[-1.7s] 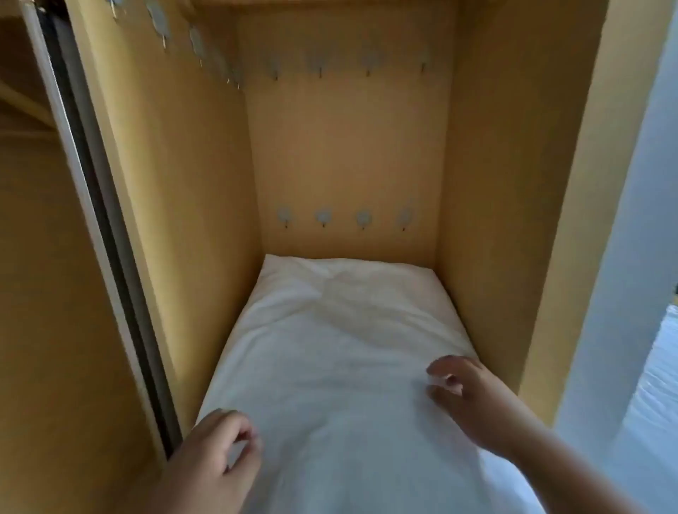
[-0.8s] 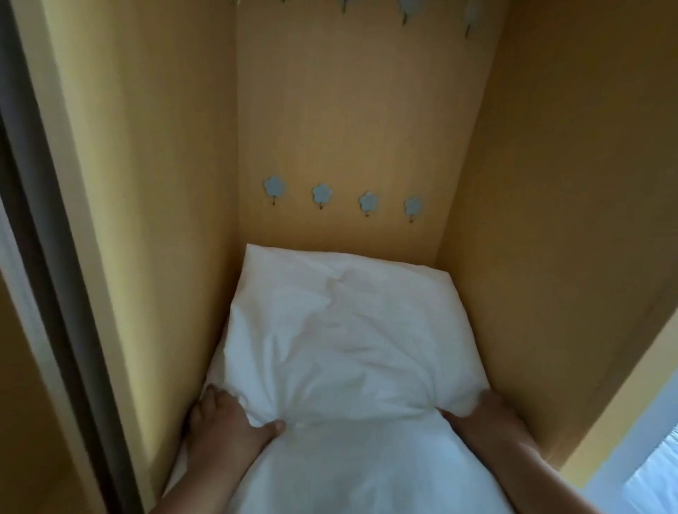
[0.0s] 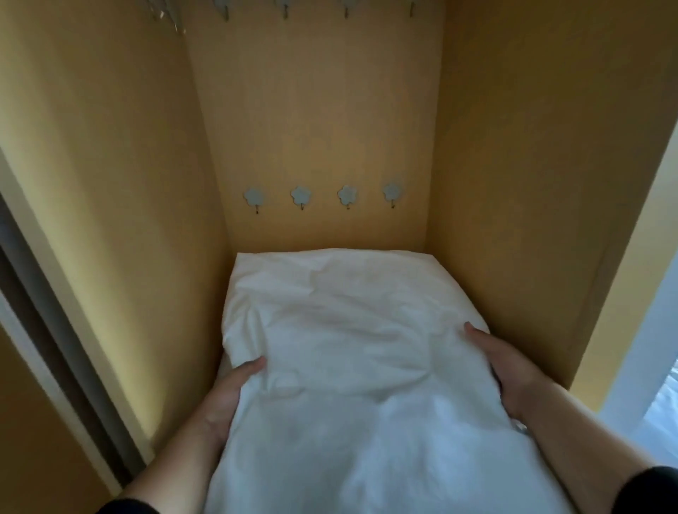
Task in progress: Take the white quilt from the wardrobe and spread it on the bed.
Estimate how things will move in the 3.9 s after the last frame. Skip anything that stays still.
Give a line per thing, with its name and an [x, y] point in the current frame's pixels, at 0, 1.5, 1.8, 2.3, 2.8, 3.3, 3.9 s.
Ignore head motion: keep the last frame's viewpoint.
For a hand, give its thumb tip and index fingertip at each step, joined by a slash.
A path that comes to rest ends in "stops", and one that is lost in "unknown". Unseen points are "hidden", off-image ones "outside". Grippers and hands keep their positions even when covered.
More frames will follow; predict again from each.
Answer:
white pillow: [360, 387] hidden hidden outside outside outside [549, 270]

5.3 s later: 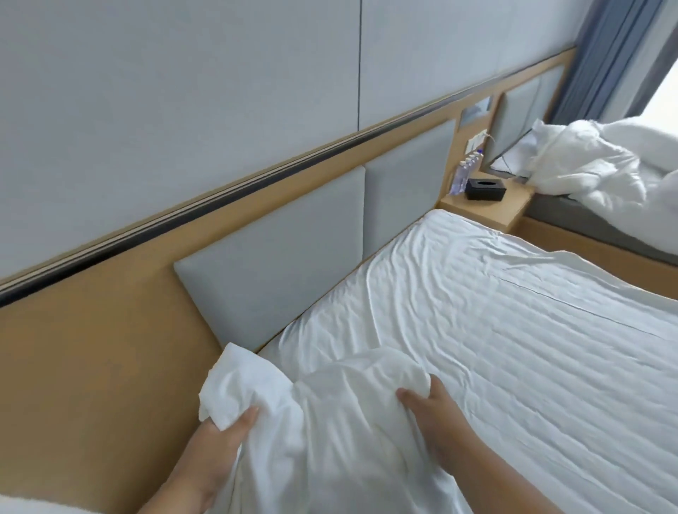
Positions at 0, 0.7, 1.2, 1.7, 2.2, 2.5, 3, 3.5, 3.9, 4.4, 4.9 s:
white pillow: [328, 440] [403, 258] [414, 266] [414, 266] hidden hidden hidden hidden hidden hidden hidden
left hand: [258, 405]/[259, 401] [377, 212]/[363, 203] [374, 280]/[383, 270] [436, 421]/[454, 422] outside unknown
right hand: [399, 392]/[403, 377] [479, 246]/[513, 243] [429, 317]/[454, 318] outside unknown

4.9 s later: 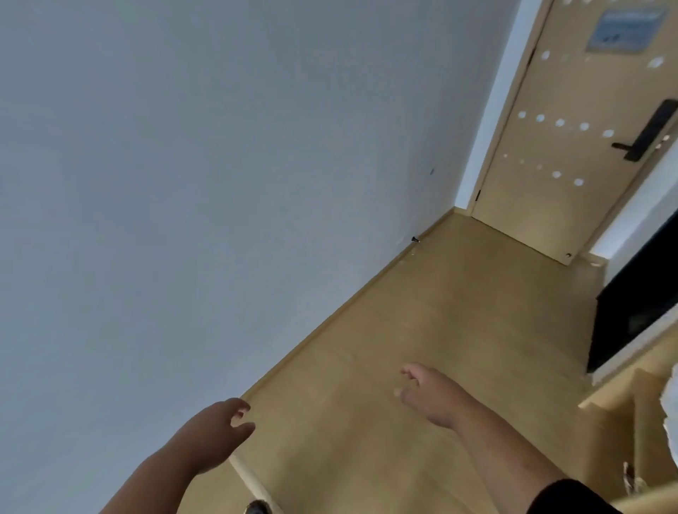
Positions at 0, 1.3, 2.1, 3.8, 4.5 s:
white quilt: [671, 408] [671, 408] outside outside outside
left hand: [253, 423]/[251, 410] outside outside outside outside

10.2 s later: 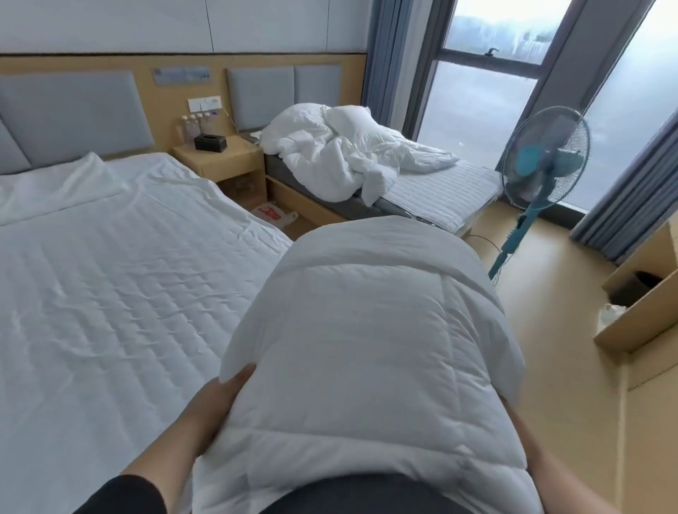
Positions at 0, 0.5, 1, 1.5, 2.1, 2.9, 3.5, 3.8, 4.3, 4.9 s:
white quilt: hidden hidden [299, 232] [289, 251] [223, 260] [166, 309] [174, 321] [136, 336] outside [174, 364]

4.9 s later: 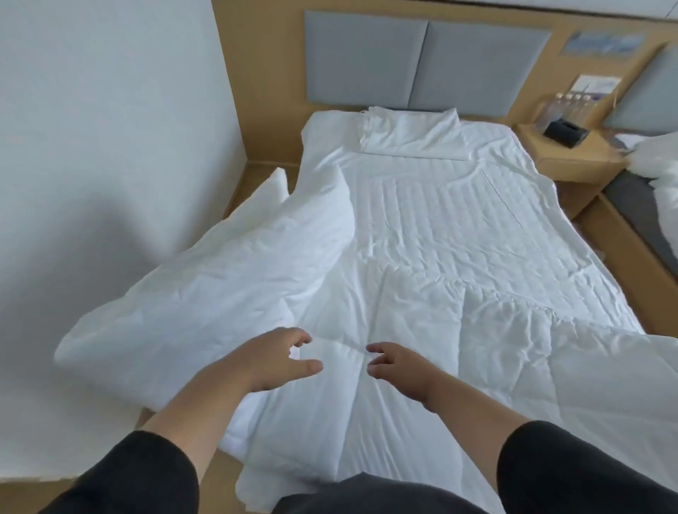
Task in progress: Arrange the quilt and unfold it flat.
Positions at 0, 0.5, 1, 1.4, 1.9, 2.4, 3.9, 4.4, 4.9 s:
white quilt: [344, 355] [344, 355] [344, 355] [344, 355] outside [642, 378] [606, 349] [625, 358] [625, 358]
left hand: [322, 362]/[312, 337] [467, 424]/[454, 399] outside outside outside outside outside outside outside
right hand: [370, 372]/[366, 351] [553, 480]/[548, 457] outside outside outside outside outside outside outside

